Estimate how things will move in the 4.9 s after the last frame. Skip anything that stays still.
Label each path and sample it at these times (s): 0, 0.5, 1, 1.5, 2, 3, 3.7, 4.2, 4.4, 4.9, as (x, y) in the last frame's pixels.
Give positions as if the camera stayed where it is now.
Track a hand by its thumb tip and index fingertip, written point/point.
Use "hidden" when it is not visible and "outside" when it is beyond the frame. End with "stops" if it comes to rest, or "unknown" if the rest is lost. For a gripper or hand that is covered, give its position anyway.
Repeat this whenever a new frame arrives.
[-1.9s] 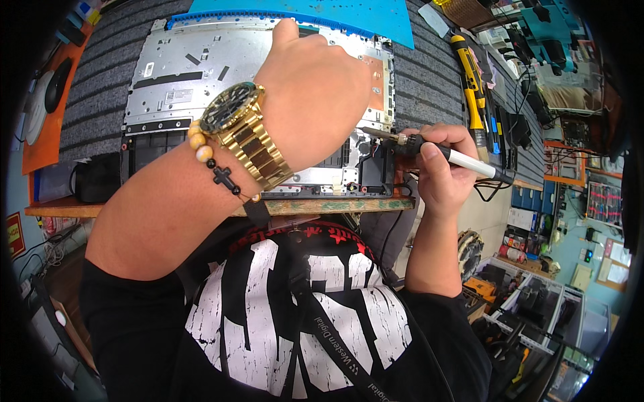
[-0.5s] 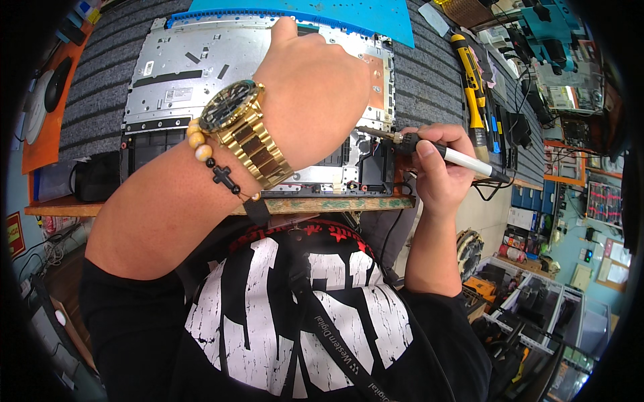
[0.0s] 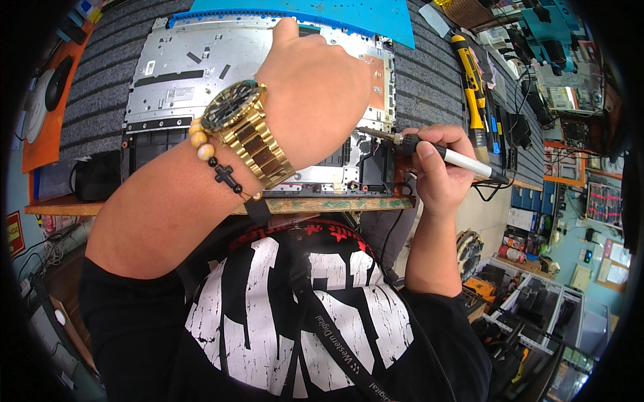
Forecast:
white and black soldering iron: (431, 150) (432, 149) (433, 149) (433, 147) (431, 148) (443, 153) (399, 144) (473, 137) (475, 137) (481, 136)
left hand: (345, 105)/(328, 95) (343, 106)/(328, 96) (344, 106)/(329, 96) (344, 105)/(328, 95) (344, 106)/(328, 96) (345, 107)/(325, 101) (343, 107)/(322, 98) (346, 109)/(323, 103) (344, 107)/(319, 102) (364, 81)/(329, 77)
right hand: (419, 144)/(424, 135) (421, 144)/(427, 134) (423, 143)/(426, 135) (424, 142)/(427, 135) (422, 142)/(426, 135) (430, 143)/(434, 133) (348, 240)/(383, 141) (461, 146)/(470, 113) (457, 130)/(472, 110) (473, 126)/(479, 112)

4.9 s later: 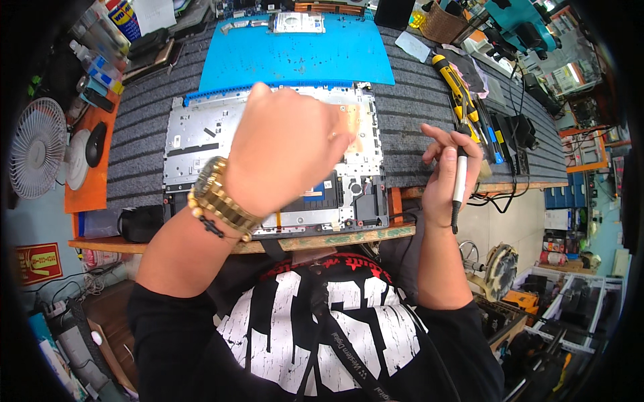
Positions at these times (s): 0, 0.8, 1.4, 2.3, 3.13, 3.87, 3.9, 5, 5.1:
white and black soldering iron: (462, 156) (460, 35) (409, 52) (400, 56) (390, 57) (414, 60) (417, 62) (415, 108) (415, 109)
left hand: (341, 138)/(312, 141) (356, 150)/(336, 108) (359, 151)/(336, 112) (356, 149)/(335, 112) (355, 150)/(334, 111) (359, 150)/(337, 109) stops
right hand: (452, 149)/(456, 133) (474, 29)/(454, 22) (392, 46)/(394, 45) (383, 50)/(386, 52) (373, 54)/(376, 56) (398, 55)/(401, 54) (401, 58)/(403, 56) (397, 101)/(402, 98) (397, 101)/(402, 97)

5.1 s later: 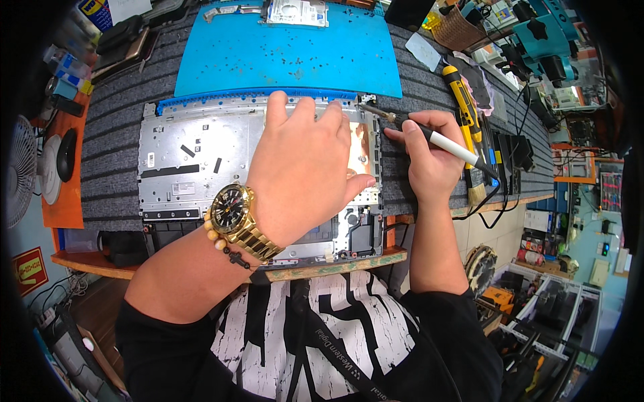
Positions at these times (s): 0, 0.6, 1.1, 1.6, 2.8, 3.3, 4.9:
right hand: (406, 123)/(412, 119) (406, 123)/(412, 119) (407, 124)/(413, 119) (405, 125)/(412, 120) (407, 125)/(414, 122) (396, 134)/(406, 128) (399, 127)/(407, 125)

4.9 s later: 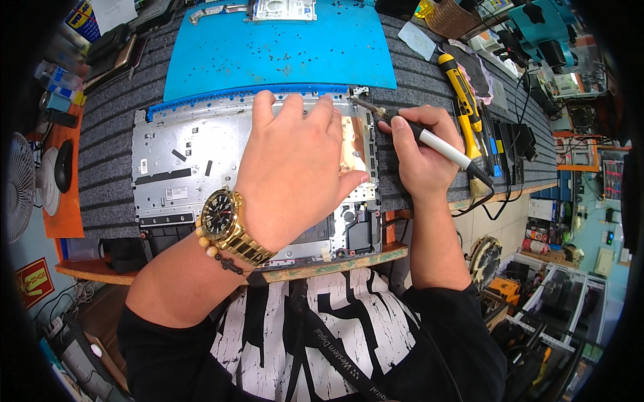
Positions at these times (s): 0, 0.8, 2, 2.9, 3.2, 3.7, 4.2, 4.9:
white and black soldering iron: (418, 132) (430, 133) (462, 62) (413, 65) (414, 65) (395, 67) (391, 67) (426, 119)
right hand: (395, 120)/(403, 117) (405, 117)/(411, 114) (459, 49)/(446, 27) (397, 55)/(398, 53) (396, 56)/(399, 56) (378, 58)/(379, 60) (374, 59)/(376, 61) (410, 112)/(412, 103)

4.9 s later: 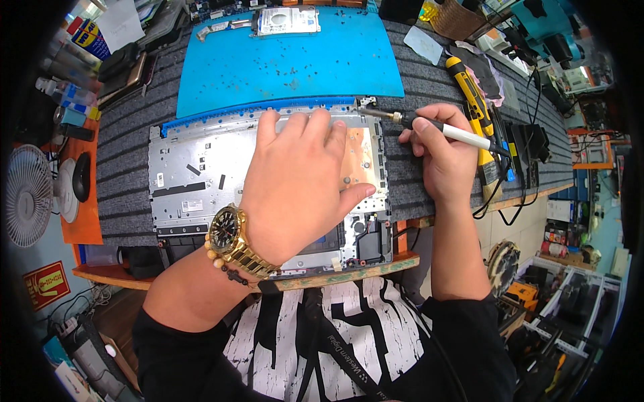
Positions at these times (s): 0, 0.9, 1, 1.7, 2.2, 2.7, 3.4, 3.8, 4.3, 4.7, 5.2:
white and black soldering iron: (434, 127) (423, 130) (423, 131) (423, 132) (424, 133) (423, 131) (431, 133) (378, 123) (459, 43) (417, 60) (403, 66)
left hand: (365, 187)/(340, 130) (363, 186)/(339, 130) (363, 186)/(339, 130) (361, 187)/(338, 131) (361, 187)/(338, 131) (362, 186)/(337, 131) (365, 192)/(336, 133) (364, 190)/(337, 135) (362, 191)/(335, 134) (362, 188)/(327, 136) (360, 187)/(324, 142)
right hand: (417, 120)/(419, 111) (405, 123)/(408, 118) (404, 123)/(408, 119) (405, 125)/(409, 121) (405, 125)/(409, 121) (405, 123)/(408, 121) (399, 117)/(401, 97) (349, 191)/(360, 121) (457, 33)/(440, 3) (402, 58)/(401, 43) (388, 62)/(387, 56)

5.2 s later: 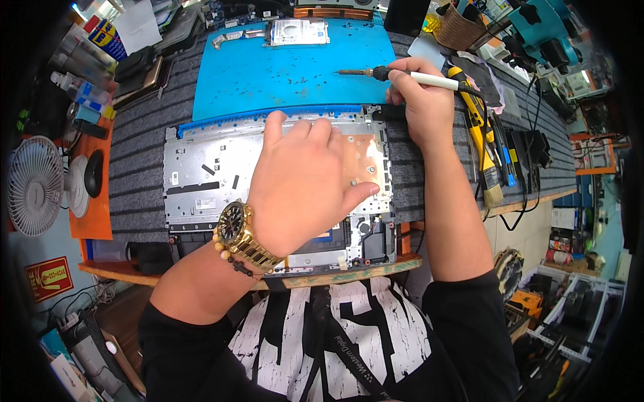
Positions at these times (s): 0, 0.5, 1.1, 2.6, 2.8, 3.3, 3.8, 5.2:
white and black soldering iron: (406, 76) (394, 77) (394, 75) hidden (547, 116) (420, 133) (414, 137) (405, 102)
right hand: (393, 72)/(392, 67) (378, 77)/(379, 70) (376, 76)/(377, 70) unknown

